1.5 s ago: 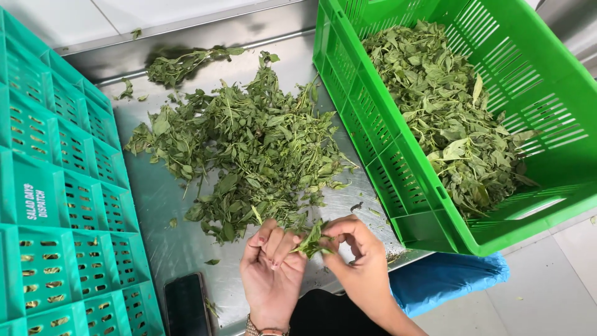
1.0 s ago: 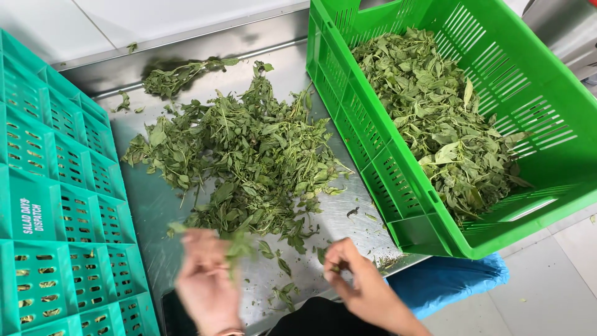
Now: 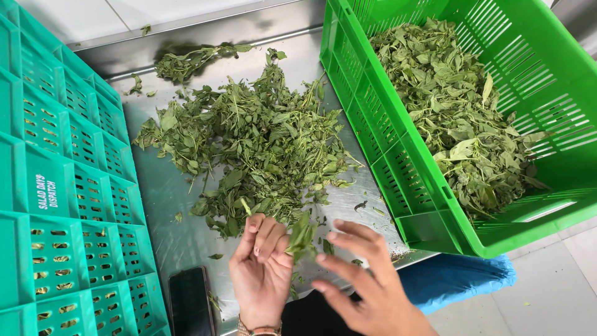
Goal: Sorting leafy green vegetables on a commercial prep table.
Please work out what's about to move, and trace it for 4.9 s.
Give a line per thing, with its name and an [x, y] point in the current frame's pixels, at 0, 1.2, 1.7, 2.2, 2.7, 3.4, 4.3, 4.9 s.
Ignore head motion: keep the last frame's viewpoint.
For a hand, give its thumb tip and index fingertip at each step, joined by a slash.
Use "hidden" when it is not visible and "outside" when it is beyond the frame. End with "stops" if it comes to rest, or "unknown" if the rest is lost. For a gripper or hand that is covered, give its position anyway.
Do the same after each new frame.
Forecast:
small leafy green sprig: [295, 239] [317, 259] [346, 256] hidden hidden hidden hidden hidden
large branched leafy green sprig: hidden hidden hidden hidden hidden [312, 156] [318, 223] [306, 239]
left hand: [247, 224]/[248, 232] [318, 258]/[332, 256] [337, 258]/[344, 256] [308, 222]/[313, 213] [318, 160]/[320, 158] [298, 150]/[295, 157] [314, 189]/[322, 182] [300, 181]/[294, 202]
right hand: [316, 281]/[321, 252] [372, 218]/[368, 212] [355, 250]/[361, 243] [436, 296]/[443, 291] [412, 292]/[418, 275] [365, 265]/[365, 247] [358, 223]/[339, 209] [353, 233]/[321, 211]

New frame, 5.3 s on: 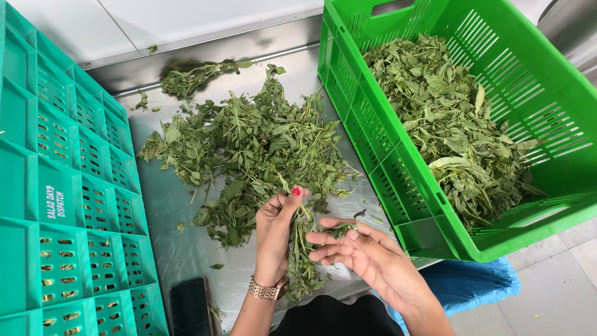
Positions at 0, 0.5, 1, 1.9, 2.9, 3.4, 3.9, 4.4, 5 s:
large branched leafy green sprig: [304, 248] [307, 254] [311, 254] [308, 243] [316, 268] [301, 263] [309, 262] [312, 268] [316, 259]
left hand: [296, 192]/[295, 211] [302, 199]/[305, 212] [321, 243]/[326, 228] [319, 248]/[320, 235] [316, 287]/[304, 214] [306, 235]/[317, 230] [315, 239]/[322, 234] [310, 238]/[320, 236] [315, 257]/[324, 256]
right hand: [352, 232]/[324, 224] [342, 240]/[330, 228] [333, 241]/[347, 233] [335, 247]/[331, 239] [327, 258]/[330, 250] [328, 254]/[318, 254] [325, 253]/[323, 256] [323, 242]/[318, 253] [320, 260]/[313, 253]

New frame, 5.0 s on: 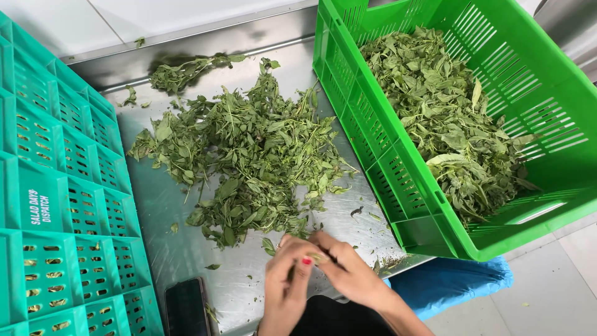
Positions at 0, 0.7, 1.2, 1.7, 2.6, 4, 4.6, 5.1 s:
large branched leafy green sprig: [315, 259] [290, 277] [293, 270] [303, 274] [302, 282] [312, 272] [316, 285] [309, 281]
left hand: [314, 257]/[323, 256] [285, 238]/[297, 230] [274, 230]/[299, 216] [289, 239]/[310, 217] [302, 243]/[315, 226] [291, 234]/[299, 227] [308, 241]/[318, 234] [288, 234]/[296, 225]
right hand: [319, 259]/[311, 252] [360, 260]/[342, 236] [512, 163]/[511, 149] [366, 209]/[361, 199] [348, 216]/[346, 218] [319, 270]/[316, 260] [352, 235]/[352, 229] [417, 279]/[415, 271]

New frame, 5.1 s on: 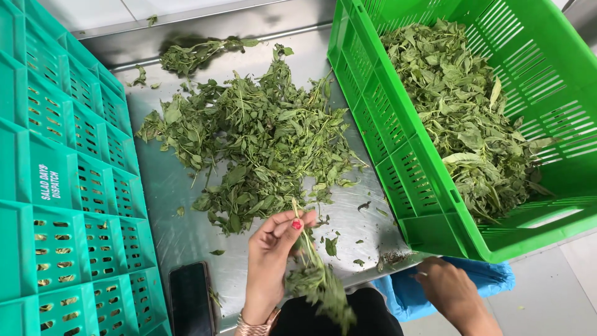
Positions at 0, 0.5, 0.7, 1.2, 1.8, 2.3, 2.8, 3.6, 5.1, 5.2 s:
large branched leafy green sprig: [316, 273] [303, 254] [300, 252] [295, 254] [291, 256] [287, 240] [284, 229] [313, 271] [294, 249] [283, 255]
left hand: [297, 225]/[305, 216] [291, 221]/[284, 206] [282, 219]/[276, 207] [267, 217]/[264, 208] [262, 217]/[259, 206] [257, 201]/[262, 196] [249, 192]/[244, 180] [313, 228]/[315, 212] [284, 251]/[306, 232] [297, 244]/[312, 221]
right hand: [421, 277]/[419, 269] [319, 275]/[328, 257] [309, 286]/[322, 244] [316, 263]/[316, 259] [314, 273]/[318, 281] [305, 292]/[317, 303] [429, 295]/[426, 286] [328, 244]/[325, 242] [351, 265]/[336, 259] [342, 258]/[332, 259]

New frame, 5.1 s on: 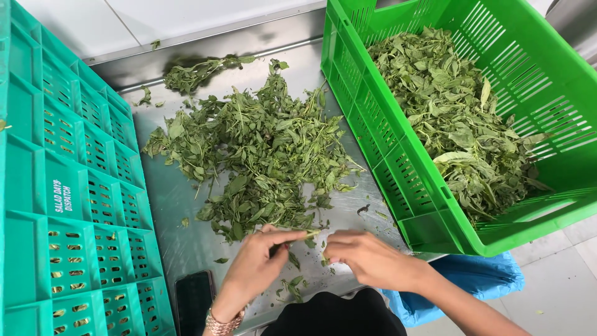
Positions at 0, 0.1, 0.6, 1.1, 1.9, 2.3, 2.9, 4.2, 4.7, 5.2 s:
large branched leafy green sprig: [291, 250] [280, 255] [304, 252] [314, 277] [301, 269] [300, 250] [311, 250] [316, 260] [320, 265] [313, 279]
left hand: [282, 252]/[303, 233] [293, 244]/[307, 221] [310, 228]/[303, 219] [306, 245]/[304, 232] [310, 237]/[318, 227] [323, 248]/[323, 244] [271, 229]/[277, 193] [299, 234]/[302, 225] [294, 237]/[302, 234] [297, 239]/[303, 237]
right hand: [347, 263]/[333, 258] [338, 257]/[328, 258] [317, 247]/[314, 247] [329, 253]/[340, 263] [350, 212]/[336, 212] [386, 193]/[377, 195] [370, 221]/[369, 216] [309, 271]/[308, 244] [313, 259]/[307, 247] [318, 272]/[306, 252]

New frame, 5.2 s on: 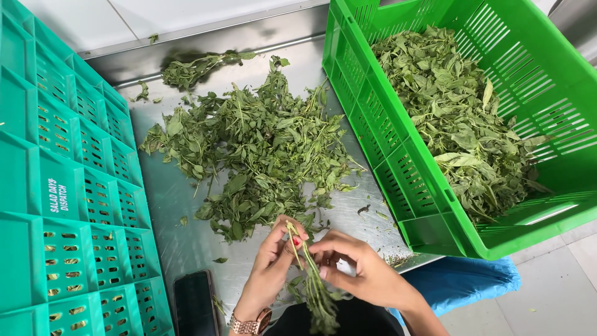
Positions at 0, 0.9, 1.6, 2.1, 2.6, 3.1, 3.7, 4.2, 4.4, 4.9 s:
large branched leafy green sprig: [315, 280] [326, 272] [313, 291] [334, 295] [335, 299] [326, 295] [332, 268] [307, 266] [308, 268] [307, 271]
left hand: [299, 240]/[305, 238] [300, 239]/[307, 239] [306, 253]/[318, 253] [333, 261]/[337, 252] [331, 262]/[333, 264] [306, 249]/[307, 243] [296, 229]/[299, 221] [284, 217]/[290, 211] [290, 220]/[293, 212] [294, 226]/[296, 215]
right hand: [320, 273]/[308, 253] [314, 264]/[312, 249] [337, 250]/[332, 254] [359, 222]/[358, 226] [362, 226]/[360, 225] [499, 183]/[492, 188] [350, 258]/[341, 241] [335, 244]/[319, 267] [340, 240]/[321, 255] [340, 243]/[327, 246]

